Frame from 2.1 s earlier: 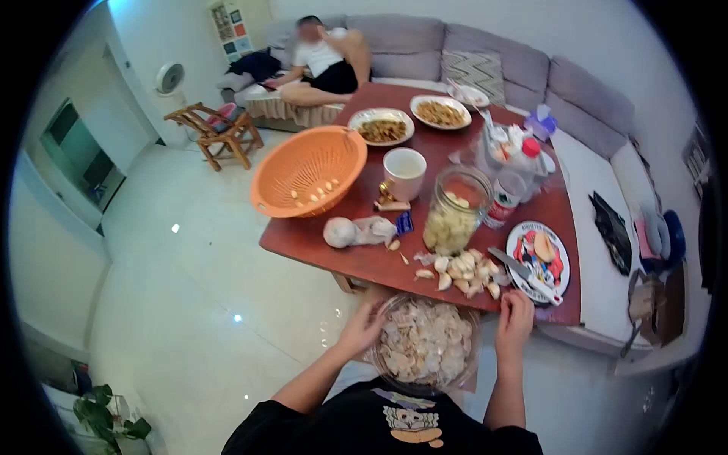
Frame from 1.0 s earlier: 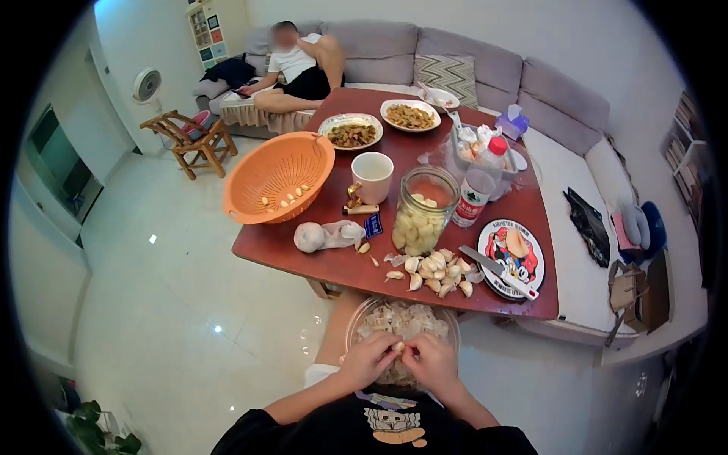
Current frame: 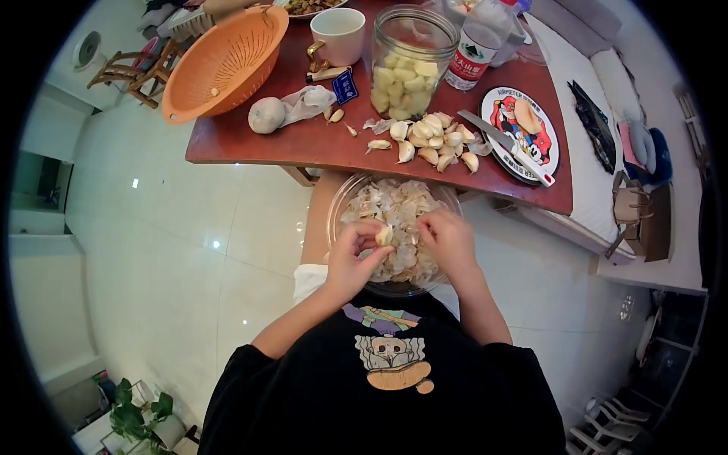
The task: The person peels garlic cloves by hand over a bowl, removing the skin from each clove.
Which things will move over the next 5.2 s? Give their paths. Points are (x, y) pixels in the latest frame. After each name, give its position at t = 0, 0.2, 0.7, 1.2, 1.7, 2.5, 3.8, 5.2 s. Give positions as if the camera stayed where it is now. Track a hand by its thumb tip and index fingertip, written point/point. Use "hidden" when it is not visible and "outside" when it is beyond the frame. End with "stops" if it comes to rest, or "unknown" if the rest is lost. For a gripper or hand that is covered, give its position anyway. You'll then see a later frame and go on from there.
left hand: (389, 251)/(377, 231) (390, 246)/(378, 226) (393, 246)/(391, 232) (383, 234)/(380, 213) (393, 245)/(389, 225) (385, 243)/(381, 219) (389, 245)/(391, 228) (386, 244)/(394, 229)
right hand: (424, 227)/(424, 222) (415, 233)/(414, 223) (407, 240)/(411, 237) (413, 232)/(421, 230) (399, 243)/(403, 234) (397, 234)/(402, 227) (402, 240)/(406, 236) (405, 239)/(408, 234)

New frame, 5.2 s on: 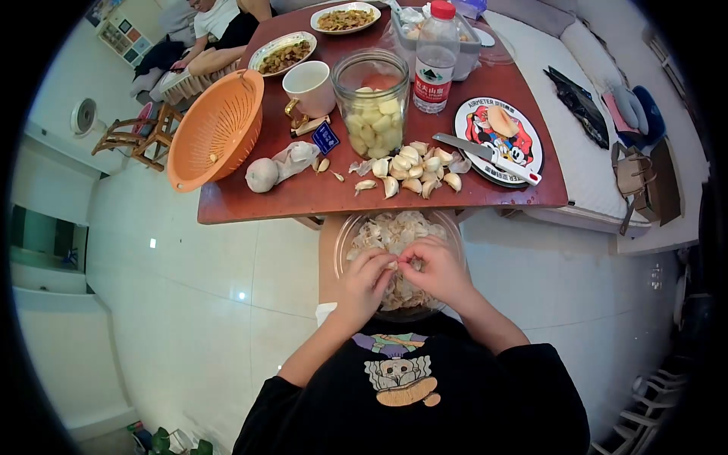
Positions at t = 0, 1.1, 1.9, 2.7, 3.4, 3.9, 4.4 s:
garlic clove: (391, 265) (387, 261) (387, 262) (379, 253) (394, 264) (386, 257) (384, 259)
left hand: (388, 273)/(391, 258) (386, 267)/(390, 249) (389, 269)/(387, 248) (377, 260)/(380, 240) (392, 271)/(395, 253) (386, 265)/(387, 248) (385, 267)/(383, 251)

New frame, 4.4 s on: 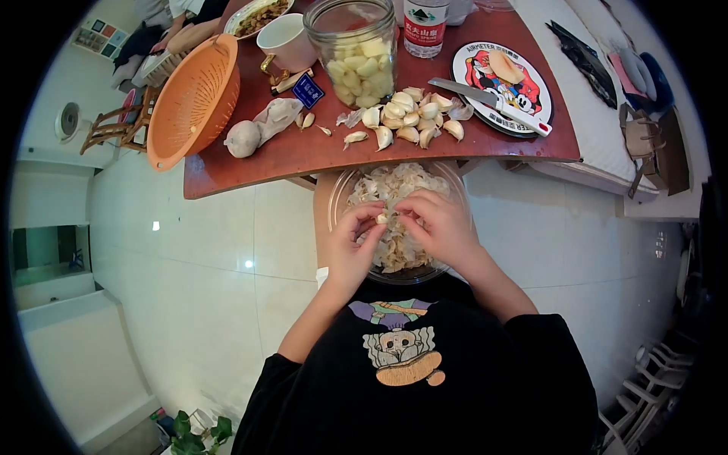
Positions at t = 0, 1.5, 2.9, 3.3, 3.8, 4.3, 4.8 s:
garlic clove: (381, 218) (361, 197) hidden hidden hidden hidden hidden
garlic clove: hidden hidden hidden (392, 173) (380, 215) (383, 224) (386, 224)
left hand: (383, 226)/(379, 210) (344, 201)/(353, 187) (392, 199)/(396, 187) (379, 199)/(382, 165) (374, 219)/(385, 202) (383, 233)/(390, 215) (386, 231)/(393, 218)
right hand: (404, 218)/(403, 211) (415, 213)/(408, 196) (434, 120)/(430, 102) (398, 180)/(399, 159) (389, 221)/(378, 195) (394, 226)/(384, 199) (395, 225)/(394, 214)

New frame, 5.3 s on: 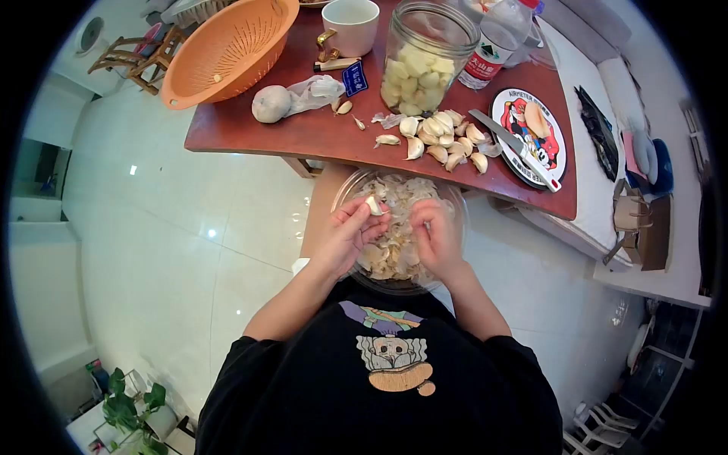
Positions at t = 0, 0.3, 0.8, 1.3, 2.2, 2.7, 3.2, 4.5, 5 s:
garlic clove: (373, 205) (375, 210) (382, 217) (370, 206) (381, 215) (376, 212) (383, 219) (369, 207) (385, 218)
left hand: (362, 203)/(378, 199) (367, 212)/(377, 195) (380, 223)/(385, 205) (366, 211)/(372, 191) (384, 224)/(388, 203) (382, 222)/(378, 203) (383, 226)/(384, 213) (376, 216)/(374, 198) (385, 227)/(385, 210)
right hand: (412, 227)/(415, 219) (402, 211)/(401, 207) (392, 219)/(394, 214) (410, 210)/(413, 207) (402, 213)/(407, 213) (398, 219)/(401, 209) (395, 224)/(399, 219) (411, 212)/(410, 206) (398, 224)/(404, 216)

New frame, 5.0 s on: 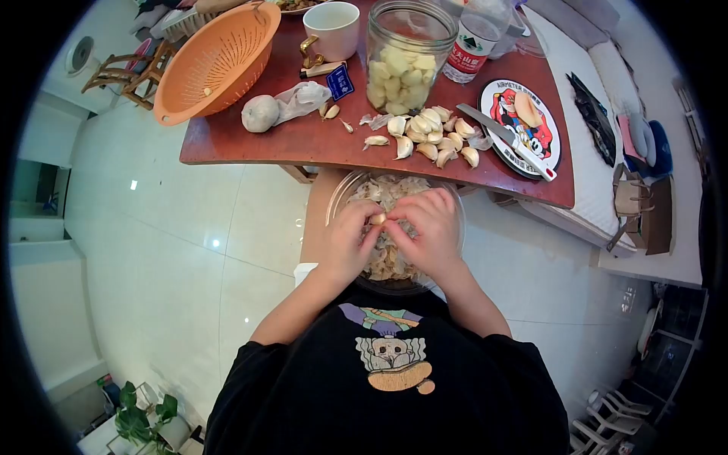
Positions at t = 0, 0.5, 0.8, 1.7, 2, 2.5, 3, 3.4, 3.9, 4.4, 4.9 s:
left hand: (379, 227)/(378, 210) (385, 232)/(384, 214) (379, 221)/(380, 208) (373, 221)/(376, 211) (373, 219)/(379, 212) (375, 220)/(377, 221) (374, 218)/(376, 221) (375, 219)/(376, 222) (379, 221)/(377, 222) (376, 216)/(376, 222) (360, 205)/(379, 215)
right hand: (391, 224)/(396, 216) (402, 213)/(410, 212) (406, 209)/(410, 208) (391, 221)/(391, 209) (391, 230)/(391, 212) (387, 234)/(393, 222) (387, 235)/(399, 220) (388, 232)/(399, 221) (397, 230)/(398, 224) (399, 231)/(401, 226) (405, 228)/(407, 223)

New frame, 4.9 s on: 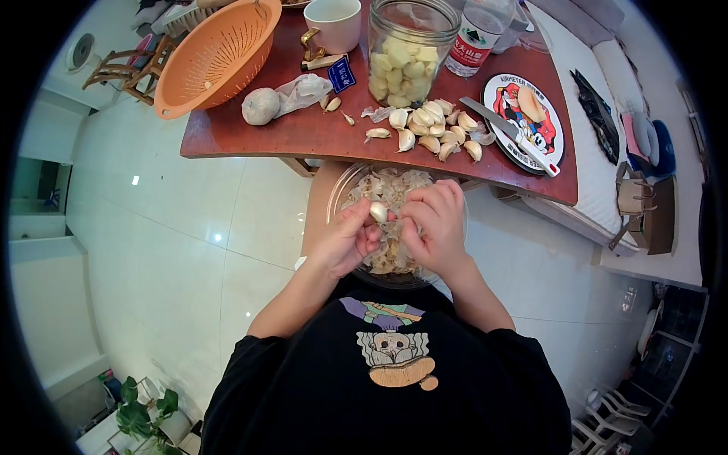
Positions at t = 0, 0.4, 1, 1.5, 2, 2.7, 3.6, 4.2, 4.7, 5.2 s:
left hand: (361, 198)/(380, 208) (370, 204)/(388, 204) (374, 208)/(387, 204) (371, 206)/(386, 205) (376, 210)/(386, 207) (378, 211)/(388, 211) (375, 217)/(385, 202) (381, 222)/(386, 208) (380, 217)/(386, 208) (380, 216)/(387, 212)
right hand: (407, 222)/(408, 217) (398, 218)/(404, 211) (398, 225)/(404, 219) (401, 222)/(406, 215) (397, 223)/(402, 213) (398, 225)/(404, 220) (407, 217)/(409, 209) (393, 230)/(398, 221) stops

